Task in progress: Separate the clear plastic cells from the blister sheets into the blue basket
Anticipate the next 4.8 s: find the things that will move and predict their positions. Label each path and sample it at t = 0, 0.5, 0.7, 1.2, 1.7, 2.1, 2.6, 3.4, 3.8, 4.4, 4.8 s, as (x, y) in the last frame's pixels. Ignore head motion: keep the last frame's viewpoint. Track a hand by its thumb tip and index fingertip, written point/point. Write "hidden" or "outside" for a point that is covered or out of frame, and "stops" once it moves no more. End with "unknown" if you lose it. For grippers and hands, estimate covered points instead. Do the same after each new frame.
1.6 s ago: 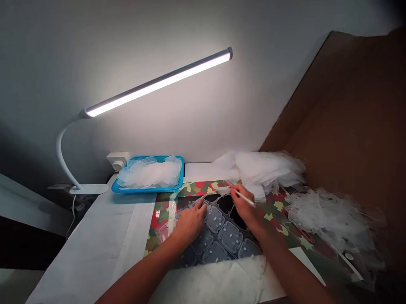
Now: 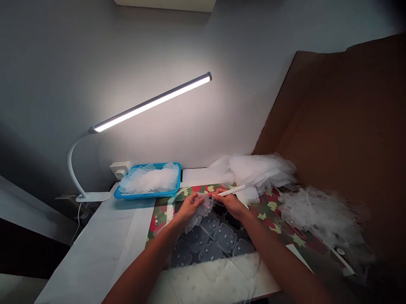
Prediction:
white craft knife: (231, 192) (230, 198) (229, 200) (222, 205) (237, 199) (228, 208) (239, 203) (231, 216) (230, 204) (239, 193) (251, 204)
stack of clear plastic cells: (199, 212) (197, 210) (197, 210) (194, 222) (196, 219) (196, 221) (198, 217) (200, 221) (201, 227) (200, 240) (201, 233)
left hand: (205, 197)/(206, 199) (203, 196)/(203, 197) (206, 202)/(204, 199) (205, 230)/(206, 220) (208, 216)/(206, 218) (209, 220)/(205, 221) (208, 209)/(203, 216) (210, 207)/(207, 211) (214, 220)/(211, 224) (215, 241)/(217, 244) (215, 224)/(219, 227)
right hand: (213, 195)/(218, 199) (212, 205)/(218, 207) (211, 208)/(217, 210) (211, 202)/(211, 206) (218, 208)/(224, 211) (209, 210)/(211, 214) (217, 207)/(222, 213) (212, 209)/(211, 214) (214, 201)/(214, 205) (226, 191)/(228, 197) (228, 202)/(231, 210)

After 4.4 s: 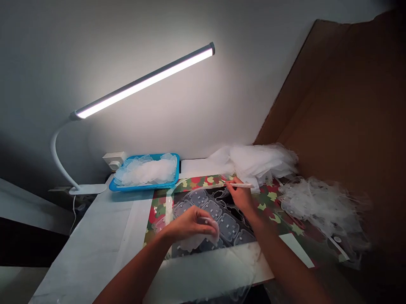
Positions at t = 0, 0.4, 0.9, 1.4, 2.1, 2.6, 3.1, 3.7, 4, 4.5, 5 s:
white craft knife: (240, 185) (254, 196) (248, 204) (248, 206) (260, 217) (301, 213) (266, 197) (239, 184) (253, 200) (256, 225) (252, 235)
clear plastic blister sheet: (214, 236) (210, 236) (210, 236) (210, 236) (210, 236) (210, 236) (210, 236) (210, 234) (205, 233) (204, 226) (205, 231)
stack of clear plastic cells: (200, 234) (201, 226) (203, 227) (202, 227) (203, 225) (183, 208) (146, 169) hidden hidden hidden hidden
left hand: (217, 234)/(218, 237) (215, 217)/(220, 219) (215, 215)/(214, 216) (213, 214)/(210, 214) (213, 213)/(215, 211) (192, 186)/(193, 187) (161, 148)/(159, 152) (200, 211)/(198, 194) (206, 217)/(209, 201) (223, 247)/(232, 225) (221, 246)/(231, 228)
right hand: (227, 183)/(228, 188) (229, 195)/(232, 202) (222, 205)/(223, 211) (220, 206)/(221, 210) (228, 213)/(234, 221) (264, 206)/(269, 212) unknown

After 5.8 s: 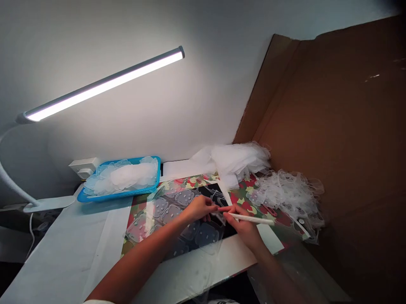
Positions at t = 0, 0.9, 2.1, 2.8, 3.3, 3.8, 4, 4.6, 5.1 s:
white craft knife: (251, 219) (251, 198) (247, 202) (223, 190) (235, 186) (201, 205) (199, 206) (198, 215) (229, 202)
clear plastic blister sheet: (183, 230) (183, 230) (183, 230) (183, 230) (192, 234) (187, 235) stops
stack of clear plastic cells: (213, 215) (179, 222) hidden (197, 212) (175, 213) hidden hidden hidden (175, 213)
left hand: (218, 204)/(215, 212) (187, 210)/(192, 210) (189, 220)/(194, 218) (203, 204)/(201, 207) (172, 199)/(176, 203) (182, 217)/(186, 204) (181, 217)/(186, 205) (181, 217)/(186, 206) (188, 198)/(185, 206)
right hand: (225, 211)/(228, 218) (228, 195)/(230, 200) (226, 195)/(228, 201) (207, 196)/(213, 201) (216, 189)/(220, 193) (189, 204)/(190, 207) (189, 203)/(190, 207) (190, 206)/(188, 211) (212, 194)/(214, 200)

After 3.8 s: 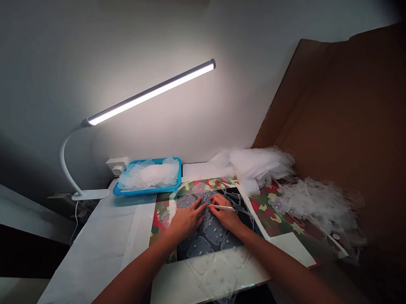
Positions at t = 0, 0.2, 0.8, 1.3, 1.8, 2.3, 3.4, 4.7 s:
white craft knife: (222, 207) (220, 208) (219, 217) (253, 206) (235, 190) (246, 186) (210, 205) (231, 231)
stack of clear plastic cells: hidden hidden hidden (196, 213) (208, 208) (191, 204) (173, 224) (194, 214)
left hand: (202, 217)/(205, 206) (202, 217)/(206, 206) (201, 217)/(206, 207) (209, 199)/(205, 207) (212, 202)/(210, 205) (193, 194)/(194, 199) (187, 221)/(193, 206) (203, 196)/(204, 211)
right hand: (210, 205)/(211, 208) (210, 204)/(211, 208) (210, 208)/(209, 212) (235, 197)/(236, 203) (219, 194)/(225, 198) (229, 187)/(234, 191) (198, 205)/(202, 209) (208, 219)/(209, 224)

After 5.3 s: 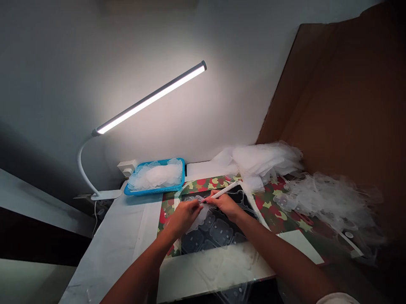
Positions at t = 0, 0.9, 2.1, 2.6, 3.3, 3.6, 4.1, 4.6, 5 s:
white craft knife: (222, 192) (249, 199) (240, 197) (241, 179) (264, 207) (262, 207) (263, 207) (263, 205) (257, 202)
clear plastic blister sheet: (213, 238) (216, 237) (215, 234) (221, 225) (218, 228) (219, 228) (217, 227) stops
stack of clear plastic cells: (199, 215) (189, 219) (166, 176) hidden hidden hidden hidden hidden hidden
single clear plastic cell: hidden hidden hidden (147, 212) (145, 216) (145, 217) (143, 220) (154, 170) hidden
left hand: (202, 208)/(199, 215) (181, 208)/(182, 214) (178, 182)/(181, 180) (209, 207)/(207, 198) unknown
right hand: (205, 199)/(213, 202) (229, 195)/(233, 201) (229, 190)/(231, 195) (234, 174)/(235, 177) (244, 196)/(247, 199) (243, 196)/(245, 200) (243, 196)/(246, 200) (244, 195)/(246, 200) (237, 200)/(237, 205)

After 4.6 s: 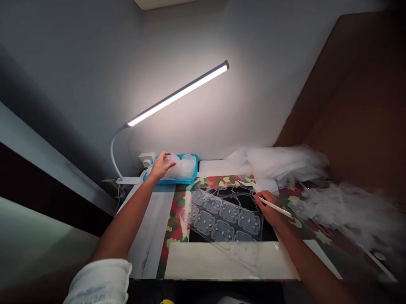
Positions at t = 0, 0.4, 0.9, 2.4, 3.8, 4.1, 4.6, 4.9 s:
white craft knife: (275, 207) (268, 203) (281, 207) (283, 226) (249, 210) (247, 212) (278, 201) (273, 214)
clear plastic blister sheet: (222, 221) (223, 220) (222, 212) stops
stack of clear plastic cells: hidden hidden hidden (243, 209) hidden hidden hidden (217, 206)
left hand: (176, 161)/(170, 156) (212, 195)/(212, 192) (234, 217)/(240, 211) (245, 201)/(243, 211) (226, 226)/(230, 211) (225, 226)/(229, 212) (224, 225)/(229, 214) (232, 192)/(230, 205)
right hand: (255, 194)/(257, 200) (247, 198)/(247, 203) (257, 200)/(259, 204) (257, 213)/(260, 220) (234, 208)/(236, 213) (235, 209)/(236, 213) (257, 193)/(255, 196) (249, 204)/(252, 210)

